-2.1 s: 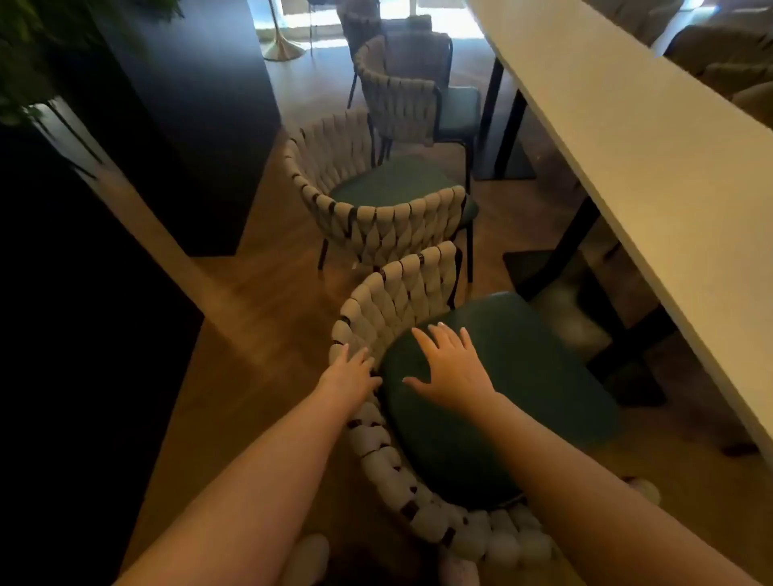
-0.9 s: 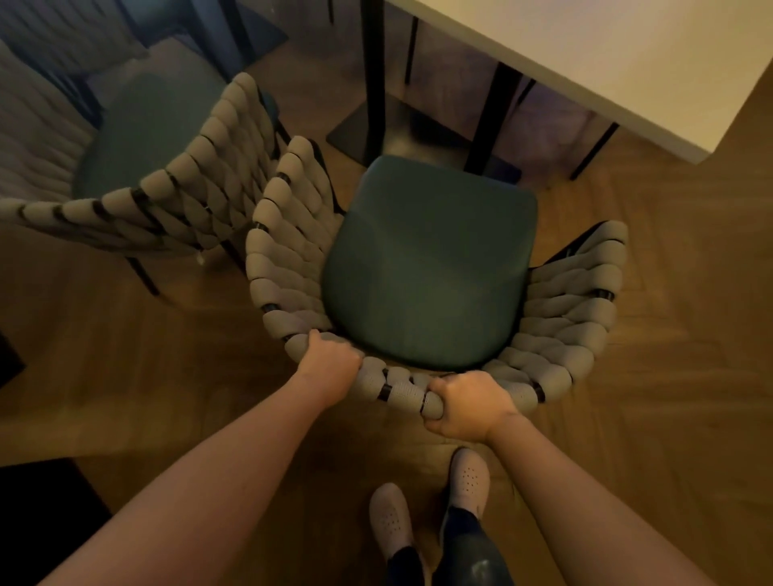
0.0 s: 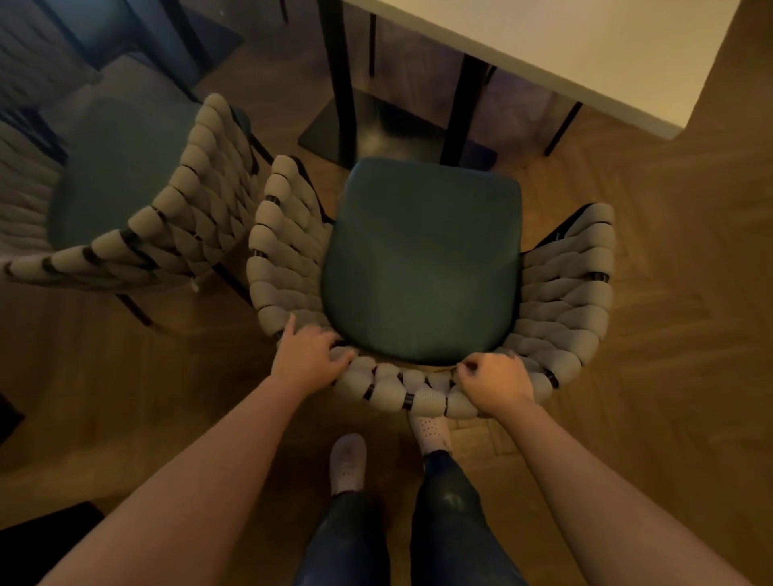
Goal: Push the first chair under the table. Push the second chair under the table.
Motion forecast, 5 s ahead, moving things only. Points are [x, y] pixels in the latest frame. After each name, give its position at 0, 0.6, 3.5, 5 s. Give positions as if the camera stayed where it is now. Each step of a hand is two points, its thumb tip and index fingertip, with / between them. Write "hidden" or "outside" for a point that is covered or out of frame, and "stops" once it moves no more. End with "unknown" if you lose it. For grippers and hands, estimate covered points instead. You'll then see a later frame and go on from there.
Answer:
woven-back chair with green seat: [423, 272] [417, 269] [422, 139] [407, 128]
woven-back chair with green seat: [121, 181] [121, 181] [121, 181] [149, 198]
left hand: [354, 347]/[342, 335] [303, 314]/[245, 302] [317, 121]/[292, 127] outside
right hand: [461, 362]/[462, 372] [528, 370]/[581, 363] [472, 191]/[493, 231] [93, 231]/[136, 253]

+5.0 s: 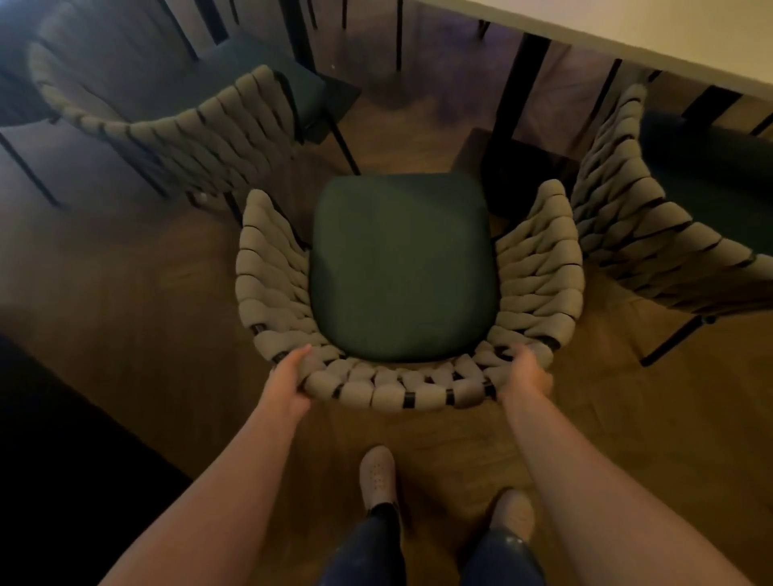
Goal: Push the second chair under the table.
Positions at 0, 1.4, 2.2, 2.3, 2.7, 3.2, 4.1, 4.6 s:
woven-back chair with green seat: [405, 278] [430, 168] [446, 149] [447, 139] [450, 120] [451, 130] [464, 99] [461, 106]
left hand: [315, 347]/[303, 349] [314, 183]/[285, 192] [336, 167]/[319, 177] [341, 154]/[319, 161] [363, 146]/[332, 109] [391, 206]/[412, 197] [396, 144]/[411, 142] [389, 149]/[406, 133]
right hand: [508, 347]/[526, 362] [516, 244]/[523, 257] [543, 214]/[555, 225] [539, 208]/[550, 223] [483, 193]/[530, 182] [458, 229]/[454, 222] [449, 171]/[454, 170] [447, 170]/[450, 157]

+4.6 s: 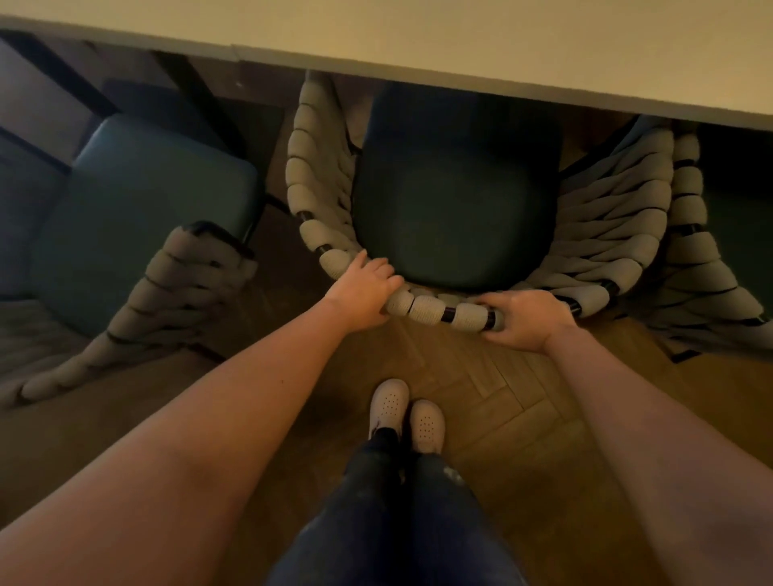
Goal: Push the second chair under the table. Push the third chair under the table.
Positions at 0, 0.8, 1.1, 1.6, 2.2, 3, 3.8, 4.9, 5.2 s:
woven-back chair with green seat: [457, 199] [404, 192] stops
woven-back chair with green seat: [133, 236] [133, 236] [133, 236] [148, 235] [177, 204] [192, 202] [211, 172] [211, 154] [208, 151]
left hand: [390, 309]/[403, 276] [120, 420]/[91, 354] outside outside [49, 334]/[69, 322] [11, 306]/[28, 302] [49, 254]/[59, 253] [56, 230]/[77, 227] [50, 232]/[74, 203]
right hand: [477, 330]/[471, 298] [156, 378]/[145, 325] [1, 423]/outside [55, 387]/[53, 364] [140, 329]/[137, 311] [155, 322]/[153, 297] [172, 269]/[169, 248] [184, 233]/[181, 216] [156, 251]/[165, 214]

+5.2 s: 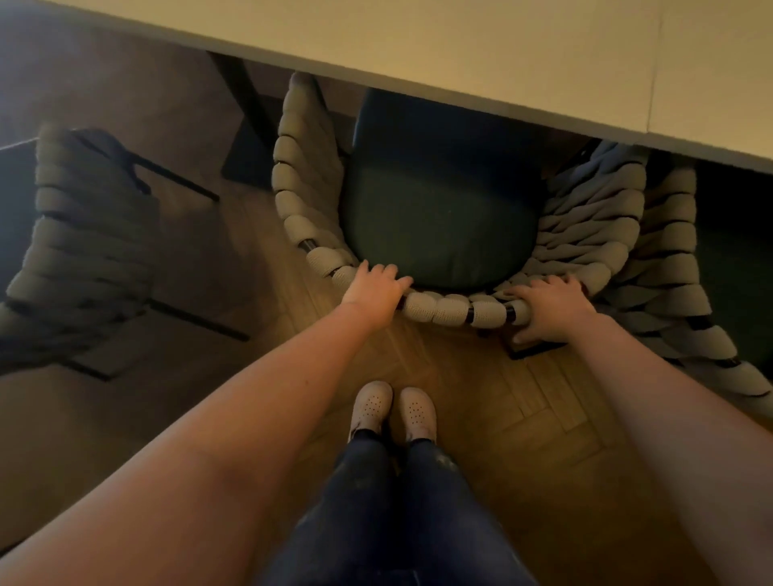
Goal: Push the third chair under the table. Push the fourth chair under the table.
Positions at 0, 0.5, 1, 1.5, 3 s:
woven-back chair with green seat: [441, 199] [408, 200] stops
woven-back chair with gray-olive seat: [54, 248] [54, 248] [54, 248] [36, 246] [87, 231]
left hand: [390, 304]/[410, 273] [208, 366]/[202, 308] outside outside outside
right hand: [511, 336]/[503, 293] [265, 360]/[245, 311] [9, 405]/outside outside [24, 364]/[36, 357]

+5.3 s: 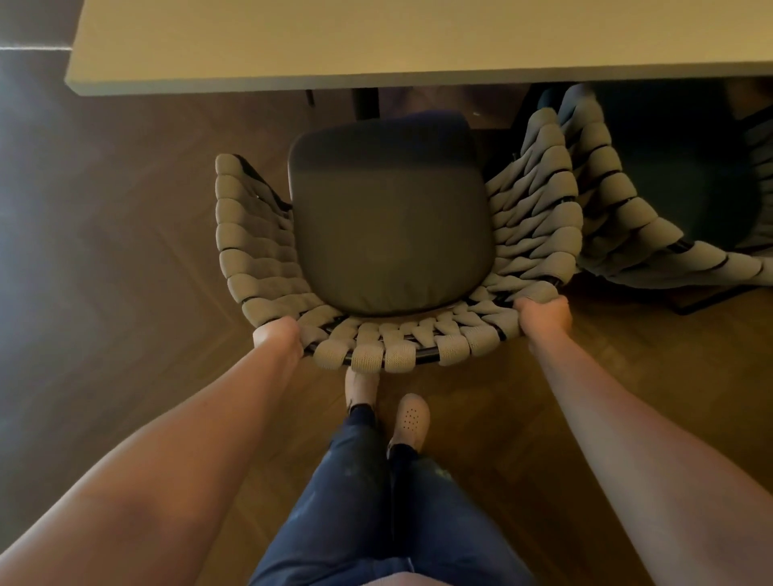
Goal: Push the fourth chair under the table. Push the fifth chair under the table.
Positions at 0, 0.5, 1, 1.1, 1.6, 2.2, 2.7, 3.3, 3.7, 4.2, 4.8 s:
woven-back chair with gray-olive seat: [393, 230] [397, 213] [402, 197] [402, 197] [416, 194] [416, 194] [416, 194] hidden hidden hidden hidden

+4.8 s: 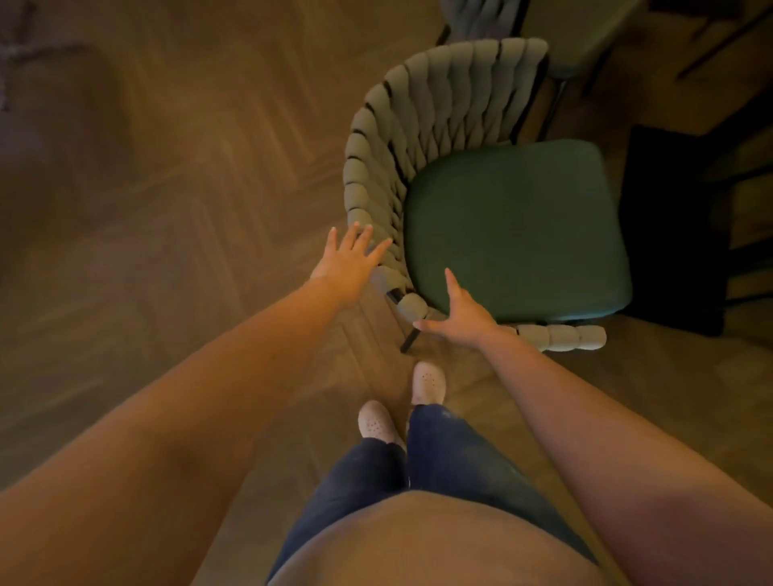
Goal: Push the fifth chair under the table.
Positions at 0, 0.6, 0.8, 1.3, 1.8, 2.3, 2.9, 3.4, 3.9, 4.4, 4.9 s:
woven-back chair with green seat: [501, 224] [499, 223] [493, 227] [494, 229] [532, 229] [571, 227] [597, 221] [616, 203] [640, 191] [677, 186] [679, 185]
left hand: [349, 283]/[387, 232] [344, 206]/[376, 201] [349, 180]/[378, 189] [358, 181]/[385, 187] [409, 187]/[425, 197] [458, 191]/[473, 202] [483, 171]/[503, 184] [512, 130]/[521, 150] [553, 95]/[556, 117] [600, 78]/[606, 103] [600, 75]/[599, 91]
right hand: [412, 323]/[446, 265] [381, 237]/[411, 238] [360, 212]/[385, 233] [366, 247]/[377, 250] [426, 261]/[429, 258] [482, 268]/[482, 263] [518, 263]/[519, 260] [524, 227]/[526, 226] [546, 193]/[548, 190] [596, 167]/[596, 165] [596, 159]/[599, 158]

